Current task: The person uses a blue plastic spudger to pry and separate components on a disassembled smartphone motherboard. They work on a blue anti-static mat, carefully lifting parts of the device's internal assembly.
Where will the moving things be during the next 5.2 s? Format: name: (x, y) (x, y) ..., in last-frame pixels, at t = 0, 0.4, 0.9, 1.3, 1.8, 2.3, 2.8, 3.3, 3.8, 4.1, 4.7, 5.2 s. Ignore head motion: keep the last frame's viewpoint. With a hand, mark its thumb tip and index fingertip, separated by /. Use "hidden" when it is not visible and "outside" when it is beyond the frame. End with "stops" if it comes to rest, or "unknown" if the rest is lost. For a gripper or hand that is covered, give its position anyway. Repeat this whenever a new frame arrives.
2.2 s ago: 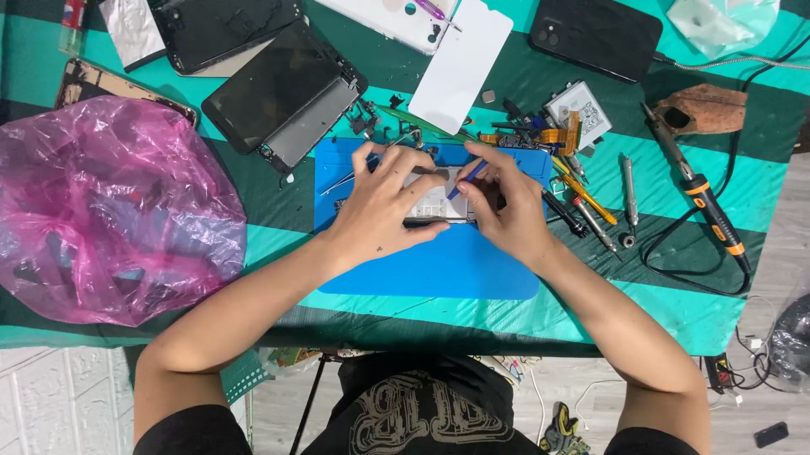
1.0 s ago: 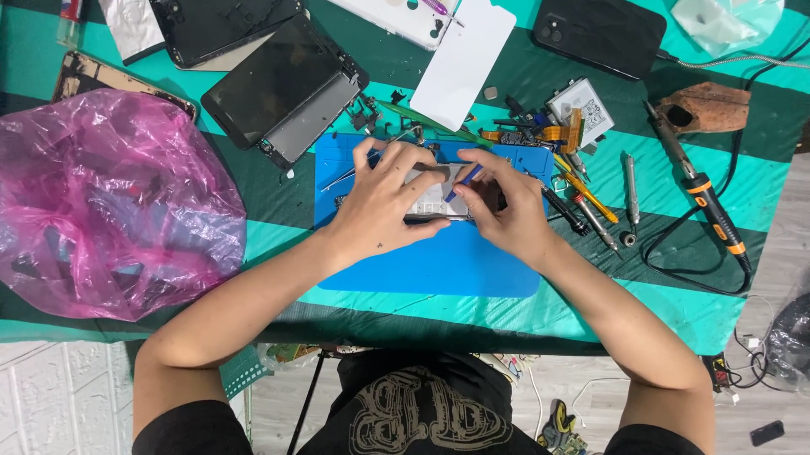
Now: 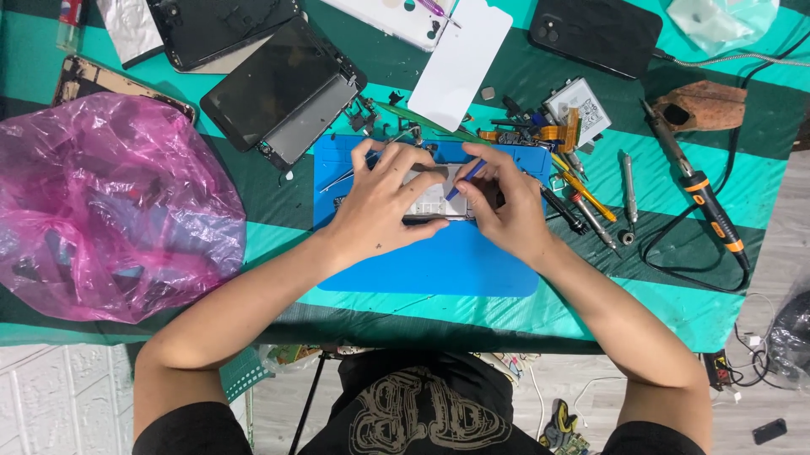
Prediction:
blue plastic spudger: (464, 179) (463, 181) (464, 182) (464, 183) (464, 182) (463, 182) (469, 178) (462, 185) (462, 184) (464, 183) (484, 176) (483, 177)
left hand: (442, 215)/(439, 184) (442, 214)/(439, 184) (441, 214)/(438, 185) (442, 215)/(441, 184) (442, 215)/(440, 183) (440, 214)/(441, 184) (442, 213)/(441, 184) (445, 214)/(439, 183) (443, 215)/(439, 185) (443, 215)/(438, 185) (448, 214)/(444, 206) (450, 214)/(441, 214)
right hand: (464, 184)/(466, 149) (461, 186)/(463, 151) (461, 188)/(463, 154) (461, 189)/(461, 160) (462, 189)/(462, 159) (462, 186)/(464, 159) (464, 182)/(468, 153) (460, 190)/(460, 163) (460, 187)/(460, 159) (459, 190)/(461, 163) (480, 174)/(488, 142) (477, 176)/(485, 145)

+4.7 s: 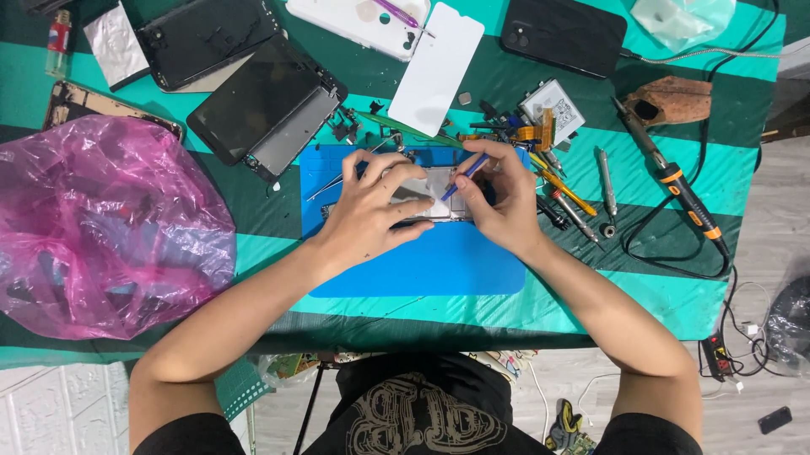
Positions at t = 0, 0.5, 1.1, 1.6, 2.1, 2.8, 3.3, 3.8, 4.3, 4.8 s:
metal tweezers: (347, 174) (347, 174) (347, 174) (347, 174) (347, 174) (347, 174) (347, 174) (357, 169) (368, 164) (369, 162)
left hand: (432, 216)/(427, 208) (434, 215)/(425, 216) (422, 206)/(419, 209) (425, 197)/(423, 205) (428, 194)/(425, 204) (434, 198)/(423, 204) (430, 190)/(425, 197) (403, 161)/(422, 157) (387, 161)/(382, 157) (381, 160)/(380, 164)

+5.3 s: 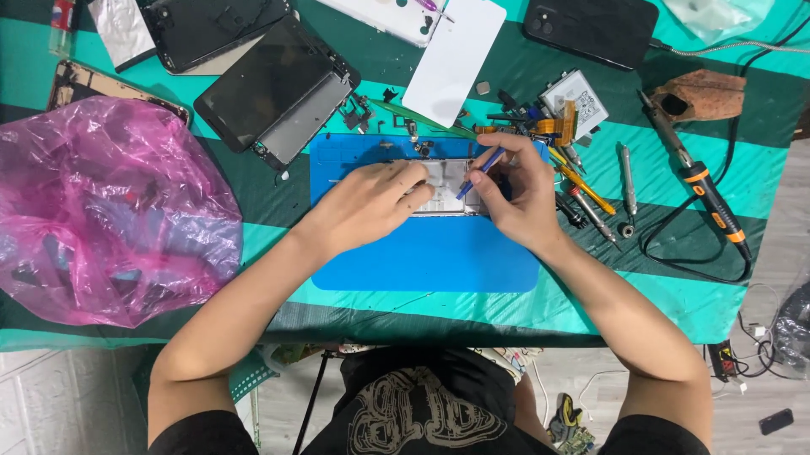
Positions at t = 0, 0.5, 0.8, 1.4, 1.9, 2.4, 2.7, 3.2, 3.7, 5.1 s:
blue plastic spudger: (480, 173) (480, 174) (480, 174) (480, 174) (480, 173) (478, 176) (480, 175) (480, 173) (469, 179) (460, 178)
metal tweezers: (385, 172) (387, 191) (390, 189) (387, 187) (380, 180) (359, 166) (364, 169) (360, 172) (379, 182) (378, 186)
left hand: (421, 191)/(419, 192) (426, 196)/(425, 194) (421, 193)/(424, 195) (424, 187)/(424, 196) (418, 178)/(420, 189) (402, 157)/(403, 152) (398, 166)/(399, 162) (394, 172)/(395, 167) (415, 189)/(417, 187) (437, 213)/(421, 177)
right hand: (476, 172)/(481, 141) (475, 171)/(480, 141) (475, 171)/(481, 138) (474, 172)/(480, 139) (476, 171)/(481, 141) (473, 173)/(477, 143) (474, 172)/(477, 143) (474, 172)/(478, 141) (461, 179)/(465, 152) (458, 176)/(460, 157)

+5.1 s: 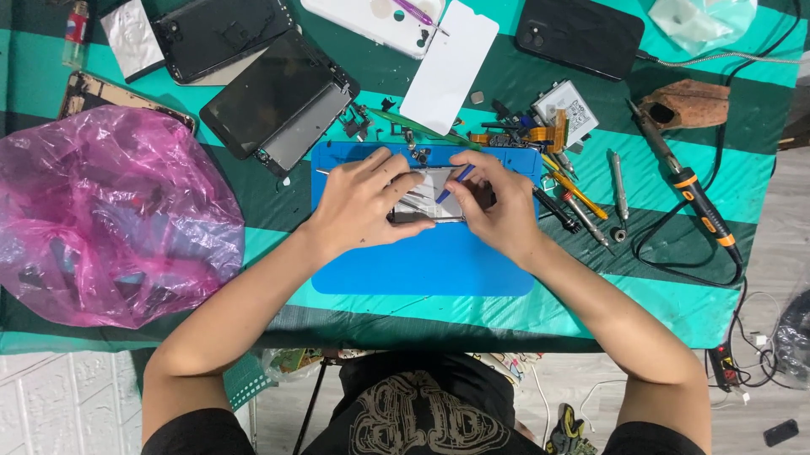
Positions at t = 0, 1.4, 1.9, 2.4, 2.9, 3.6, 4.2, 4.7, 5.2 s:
blue plastic spudger: (456, 183) (467, 175) (459, 182) (459, 186) (462, 179) (463, 185) (619, 161) (473, 193) (470, 203)
left hand: (433, 217)/(417, 183) (436, 214)/(421, 185) (424, 195)/(417, 194) (434, 217)/(417, 203) (433, 214)/(419, 204) (421, 185)/(421, 185) (432, 188)/(427, 177) (432, 195)/(432, 176) (418, 189)/(419, 186)
right hand: (453, 182)/(455, 163) (467, 174)/(471, 145) (458, 190)/(459, 152) (455, 194)/(457, 155) (461, 187)/(465, 144) (458, 192)/(461, 154) (580, 185)/(651, 113) (466, 195)/(476, 171) (455, 204)/(455, 195)

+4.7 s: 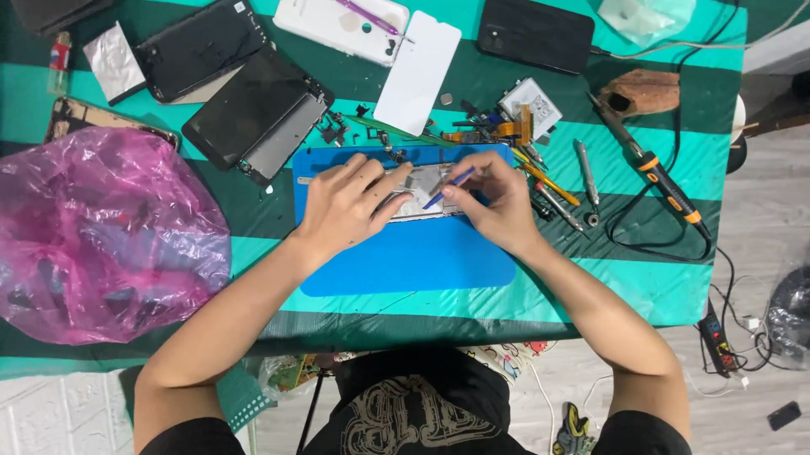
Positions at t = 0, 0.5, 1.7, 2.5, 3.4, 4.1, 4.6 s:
left hand: (409, 192)/(408, 174) (397, 188)/(397, 185) (396, 186)/(390, 192) (395, 185)/(389, 190) (396, 186)/(392, 189) stops
right hand: (442, 191)/(450, 167) (432, 200)/(432, 190) (429, 187)/(420, 186) (433, 184)/(422, 184) (429, 191)/(422, 193) (438, 192)/(433, 190) (436, 194)/(436, 193)

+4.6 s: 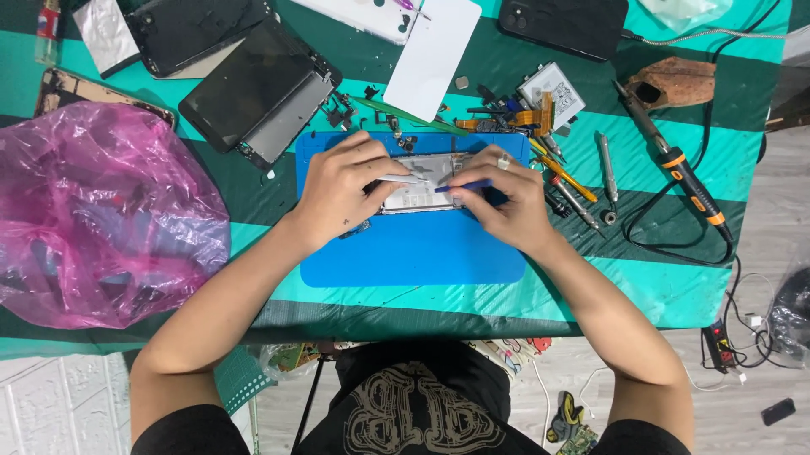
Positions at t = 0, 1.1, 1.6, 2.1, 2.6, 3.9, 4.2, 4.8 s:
right hand: (447, 188)/(448, 186) (441, 189)/(433, 194) stops

